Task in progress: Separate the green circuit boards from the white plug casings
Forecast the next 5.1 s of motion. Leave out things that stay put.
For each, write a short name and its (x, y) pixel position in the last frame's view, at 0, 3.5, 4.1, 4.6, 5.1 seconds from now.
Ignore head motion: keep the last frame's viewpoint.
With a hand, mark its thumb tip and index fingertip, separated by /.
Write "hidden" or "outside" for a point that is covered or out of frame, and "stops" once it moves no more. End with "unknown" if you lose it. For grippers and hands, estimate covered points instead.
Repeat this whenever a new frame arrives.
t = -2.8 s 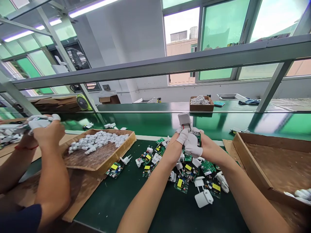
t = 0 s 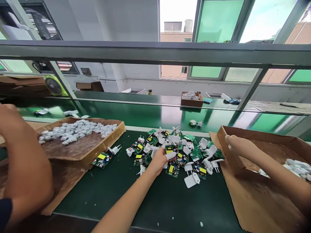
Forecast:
circuit board with yellow transformer and white plug: (171, 157) (236, 194) (206, 131) (206, 122) (201, 123)
right hand: (232, 143)/(231, 144) (229, 193)/(226, 175) (198, 135)/(198, 114) (201, 128)/(204, 109) (197, 130)/(204, 110)

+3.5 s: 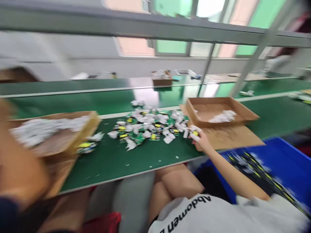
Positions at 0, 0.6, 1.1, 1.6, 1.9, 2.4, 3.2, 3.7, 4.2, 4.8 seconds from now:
circuit board with yellow transformer and white plug: (194, 135) (166, 95) (168, 90) (164, 92) (165, 91) (166, 90) (163, 94) (166, 91) (163, 98) (156, 104)
right hand: (190, 135)/(190, 127) (162, 99)/(159, 84) (165, 95)/(165, 81) (163, 98)/(165, 81) (163, 97)/(165, 82) (166, 96)/(167, 81) (161, 98)/(163, 84) (165, 95)/(166, 82) (161, 102)/(162, 94) (155, 107)/(156, 105)

